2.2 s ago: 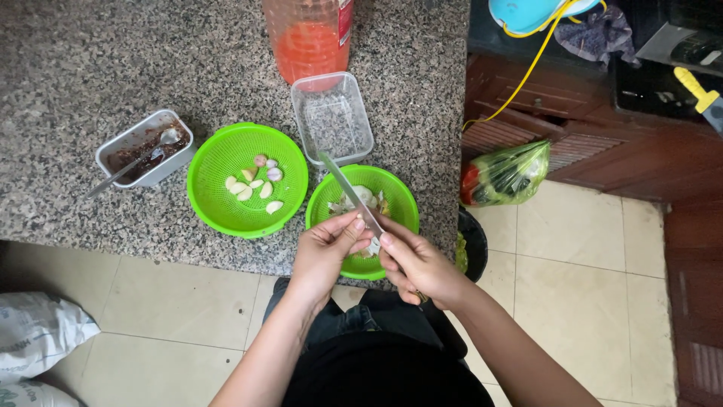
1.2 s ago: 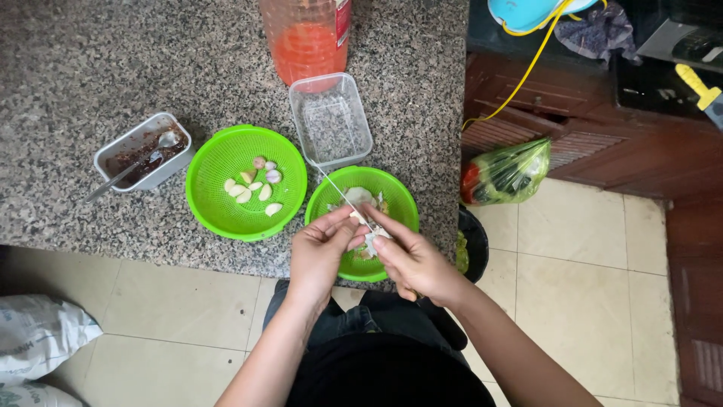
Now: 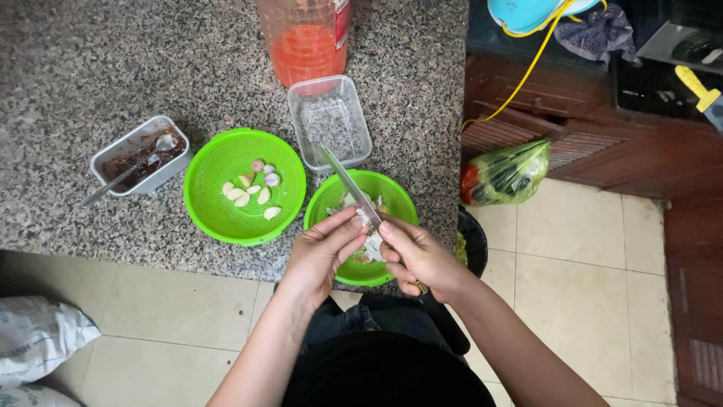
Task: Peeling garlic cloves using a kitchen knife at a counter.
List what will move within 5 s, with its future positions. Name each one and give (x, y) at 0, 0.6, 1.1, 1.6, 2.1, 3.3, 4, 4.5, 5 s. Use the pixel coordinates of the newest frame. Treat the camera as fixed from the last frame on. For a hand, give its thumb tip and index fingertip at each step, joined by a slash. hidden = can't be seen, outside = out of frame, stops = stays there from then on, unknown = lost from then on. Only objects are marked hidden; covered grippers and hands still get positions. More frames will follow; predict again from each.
kitchen knife with black handle: (378, 226) (407, 239) (414, 250) (425, 253) (385, 243) (406, 230) (412, 230) (396, 242) (387, 240)
small garlic clove: (363, 217) (326, 213) (285, 185) stops
slender garlic clove: hidden hidden hidden hidden hidden (361, 212) (323, 195) (346, 213) (354, 218)
left hand: (361, 222)/(355, 209) (327, 223)/(317, 200) (337, 221)/(347, 214) (352, 234)/(348, 226) (369, 227)/(369, 219) (358, 217)/(365, 201) (326, 198)/(338, 188) (352, 220)/(348, 205) (360, 228)/(355, 212)
right hand: (382, 224)/(367, 210) (400, 209)/(385, 227) (401, 221)/(397, 217) (419, 223)/(407, 228) (375, 249)/(374, 209) (408, 191)/(395, 238) (415, 194)/(404, 238) (385, 207)/(377, 238) (378, 214)/(360, 234)

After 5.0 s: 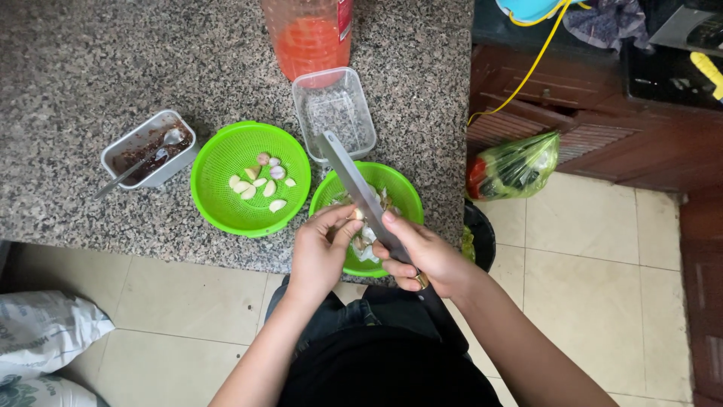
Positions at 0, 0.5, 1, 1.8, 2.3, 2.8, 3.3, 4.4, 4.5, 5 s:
kitchen knife with black handle: (391, 235) (392, 232) (383, 231) (377, 233) (374, 235) (381, 238) (380, 237) (378, 236) (377, 236) (378, 228)
right hand: (382, 209)/(364, 230) (380, 198)/(379, 229) (380, 217)/(368, 221) (374, 225)/(359, 209) (373, 232)/(358, 212) (382, 225)/(360, 219) (378, 223)/(361, 217) (377, 226)/(361, 216) (374, 227)/(359, 215) (376, 222)/(366, 215)

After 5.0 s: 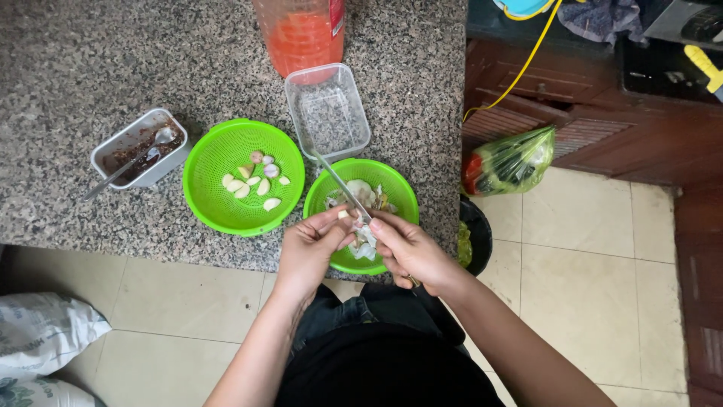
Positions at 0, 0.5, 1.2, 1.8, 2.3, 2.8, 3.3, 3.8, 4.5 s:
kitchen knife with black handle: (375, 226) (368, 239) (375, 233) (406, 225) (375, 229) (392, 234) (375, 229) (388, 227) (378, 228)
left hand: (354, 222)/(349, 206) (351, 222)/(350, 207) (352, 223)/(343, 201) (346, 216)/(343, 211) (352, 216)/(347, 210) (341, 220)/(335, 200) (338, 207)/(349, 210) (335, 208)/(342, 217) (348, 219)/(349, 214)
right hand: (373, 220)/(363, 213) (368, 244)/(363, 213) (372, 229)/(360, 214) (400, 207)/(385, 202) (369, 223)/(361, 210) (381, 206)/(371, 228) (373, 225)/(364, 200) (383, 203)/(370, 222) (371, 221)/(361, 206)

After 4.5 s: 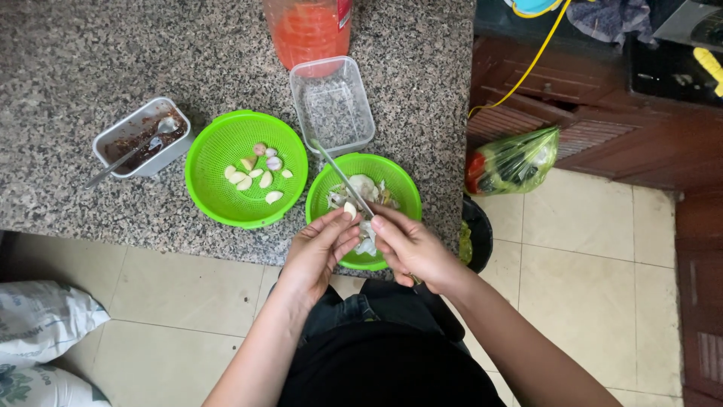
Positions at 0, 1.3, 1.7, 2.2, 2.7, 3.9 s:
kitchen knife with black handle: (381, 225) (388, 231) (401, 237) (408, 237) (411, 237) (375, 244)
slender garlic clove: (350, 209) (355, 208) (345, 206) (269, 181) stops
left hand: (351, 216)/(351, 211) (349, 212)/(356, 213) (337, 211)/(345, 211) (320, 207)/(327, 202) (347, 233)/(348, 235) (354, 231)/(347, 244)
right hand: (375, 218)/(365, 203) (385, 209)/(370, 201) (388, 208)/(378, 222) (393, 211)/(391, 203) (397, 214)/(388, 224) (367, 256)/(362, 210)

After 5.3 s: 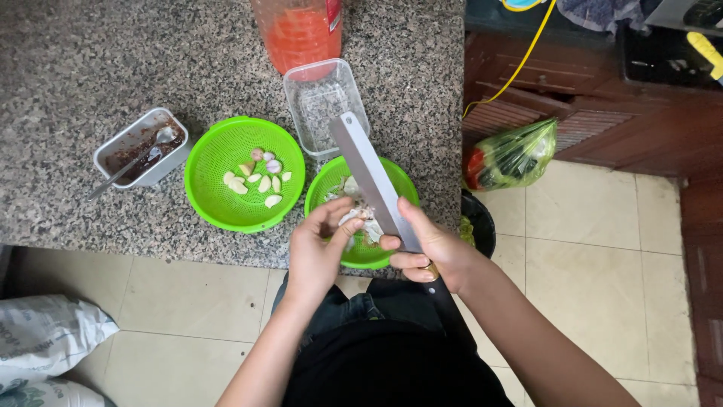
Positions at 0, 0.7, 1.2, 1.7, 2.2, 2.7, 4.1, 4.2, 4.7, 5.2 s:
kitchen knife with black handle: (398, 226) (412, 220) (397, 234) (367, 240) (362, 241) (362, 241) (376, 232) (372, 234) stops
curved garlic clove: (352, 217) (341, 202) (342, 210) (337, 225) hidden hidden (341, 219) (344, 219) (347, 218) (350, 217)
left hand: (362, 220)/(355, 204) (334, 207)/(343, 199) (343, 215)/(340, 199) (353, 222)/(349, 208) (342, 226)/(342, 230) (336, 233)/(339, 240) (347, 224)/(345, 205) (349, 224)/(348, 207) (357, 226)/(356, 218) (354, 226)/(353, 219)
right hand: (394, 194)/(374, 222) (414, 176)/(398, 219) (385, 213)/(382, 192) (360, 246)/(354, 208) (358, 252)/(348, 211) (353, 252)/(345, 215) (370, 230)/(367, 209) (367, 234)/(364, 212) (363, 238)/(358, 207) (364, 241)/(357, 215)

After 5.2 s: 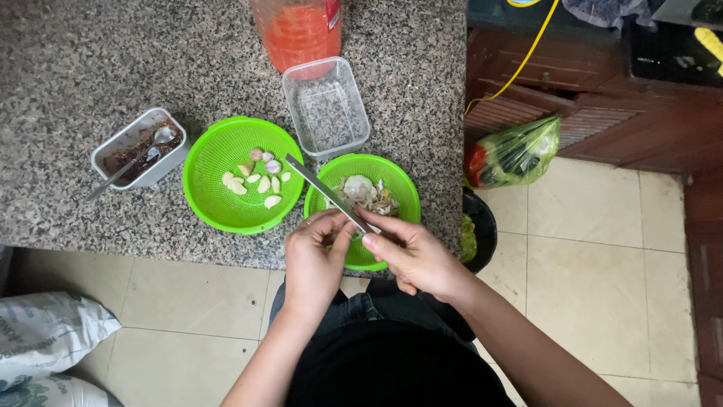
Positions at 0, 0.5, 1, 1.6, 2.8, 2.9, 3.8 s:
kitchen knife with black handle: (372, 234) (395, 227) (412, 220) (378, 230) (406, 218) (405, 222) (391, 225)
curved garlic clove: (352, 214) (356, 213) (330, 207) (351, 213) (354, 224) (353, 225) (345, 210)
left hand: (356, 224)/(355, 216) (354, 220)/(353, 206) (333, 209)/(330, 198) (346, 211)/(352, 210) (359, 240)/(355, 209) (349, 231)/(353, 205) (344, 214)/(337, 193)
right hand: (366, 238)/(358, 212) (391, 197)/(375, 223) (407, 183)/(396, 214) (378, 226)/(359, 209) (403, 202)/(386, 202) (400, 206)/(384, 209) (385, 211)/(370, 207)

